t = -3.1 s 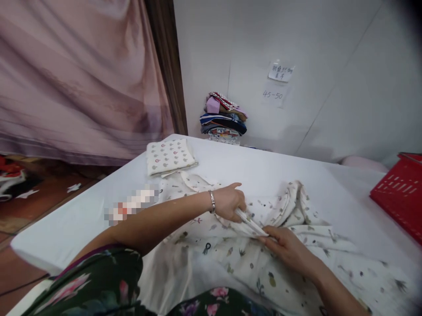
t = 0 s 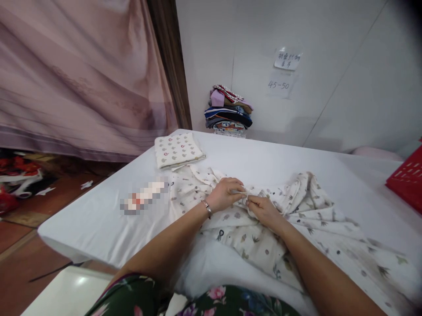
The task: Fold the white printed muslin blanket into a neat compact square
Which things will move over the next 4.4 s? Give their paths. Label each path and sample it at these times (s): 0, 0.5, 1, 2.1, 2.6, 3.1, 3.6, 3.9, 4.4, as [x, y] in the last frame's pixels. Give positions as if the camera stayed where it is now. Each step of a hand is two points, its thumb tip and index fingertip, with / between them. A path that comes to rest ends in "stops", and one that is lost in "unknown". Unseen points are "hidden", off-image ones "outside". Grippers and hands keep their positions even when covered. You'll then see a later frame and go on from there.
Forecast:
white printed muslin blanket: [262, 235] [263, 234] [263, 233] [261, 234] [261, 220] [273, 233] [278, 241] [282, 221] [289, 221]
left hand: [246, 196]/[245, 195] [248, 193]/[247, 194] [247, 191]/[247, 192] [244, 191]/[240, 190] [231, 170]/[226, 172] [273, 198]/[265, 201] [277, 216]/[269, 217] [278, 224]/[274, 226] [282, 232]/[277, 247]
right hand: [247, 202]/[253, 210] [248, 202]/[252, 210] [248, 201]/[253, 209] [247, 202]/[244, 207] [273, 179]/[270, 177] [281, 191]/[278, 185] [283, 223]/[284, 216] [281, 236]/[280, 220] [286, 242]/[282, 225]

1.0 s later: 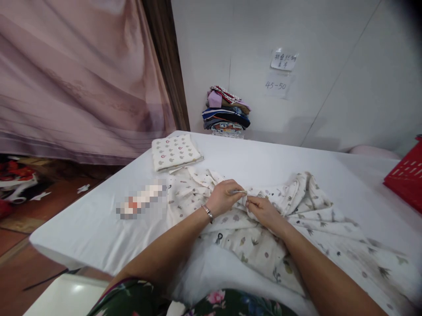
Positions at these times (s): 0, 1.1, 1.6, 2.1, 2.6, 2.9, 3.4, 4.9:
white printed muslin blanket: [262, 235] [260, 237] [260, 223] [272, 236] [277, 244] [281, 223] [288, 223] [299, 228]
left hand: [245, 193]/[246, 194] [242, 193]/[238, 192] [229, 172]/[224, 174] [272, 200]/[263, 203] [276, 219]/[267, 219] [277, 227]/[273, 229] [281, 235]/[277, 250] [290, 156]/[291, 156]
right hand: [247, 203]/[252, 211] [245, 204]/[242, 209] [272, 180]/[268, 179] [280, 193]/[277, 187] [282, 225]/[283, 218] [280, 239]/[279, 223] [286, 244]/[281, 228] unknown

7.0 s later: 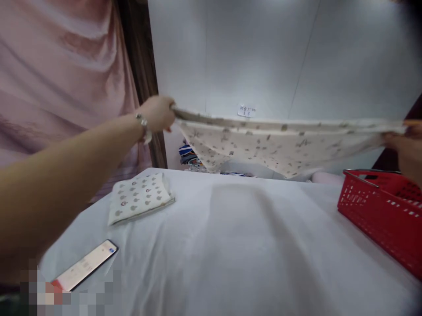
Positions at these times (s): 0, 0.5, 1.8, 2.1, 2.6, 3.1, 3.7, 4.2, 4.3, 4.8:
white printed muslin blanket: [270, 145] [238, 219] [243, 233] [242, 237] [241, 237] [238, 233] [238, 235] [238, 233] [239, 233] [240, 237]
left hand: [174, 118]/[179, 117] [153, 252]/[169, 235] [152, 282]/[161, 256] [148, 294]/[161, 265] [150, 298]/[166, 271] [174, 275]/[184, 267] [213, 286]/[224, 273] [222, 273]/[225, 269] [223, 275]/[225, 270] [217, 283]/[221, 280]
right hand: [378, 143]/[374, 147] [334, 264]/[327, 254] [355, 296]/[342, 277] [348, 297]/[337, 282] [349, 306]/[333, 280] [339, 296]/[327, 282] [309, 302]/[293, 282] [267, 301]/[256, 290] [265, 296]/[255, 288] [265, 304]/[256, 298]

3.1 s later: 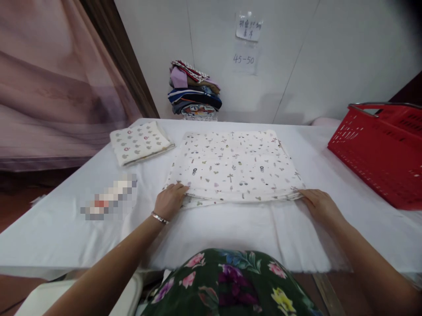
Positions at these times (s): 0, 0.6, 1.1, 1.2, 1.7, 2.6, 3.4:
white printed muslin blanket: [232, 165] [232, 166] [232, 165] [233, 165] [233, 167] [229, 167] [223, 169]
left hand: [182, 193]/[189, 189] [213, 197]/[221, 190] [219, 190]/[221, 188] [220, 191]/[222, 189] [216, 195]/[219, 194] [207, 198]/[219, 193] [196, 202]/[207, 196]
right hand: [303, 197]/[297, 191] [281, 201]/[272, 192] [252, 202]/[244, 198] [251, 200]/[244, 197] [251, 203]/[244, 201] [258, 207]/[252, 204] [281, 209]/[275, 206]

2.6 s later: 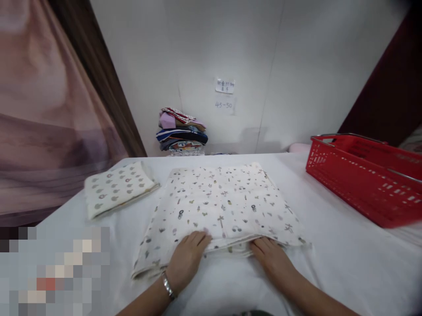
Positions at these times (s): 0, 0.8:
left hand: [197, 250]/[212, 240] [184, 258]/[197, 246]
right hand: [256, 253]/[249, 249] [281, 251]/[275, 247]

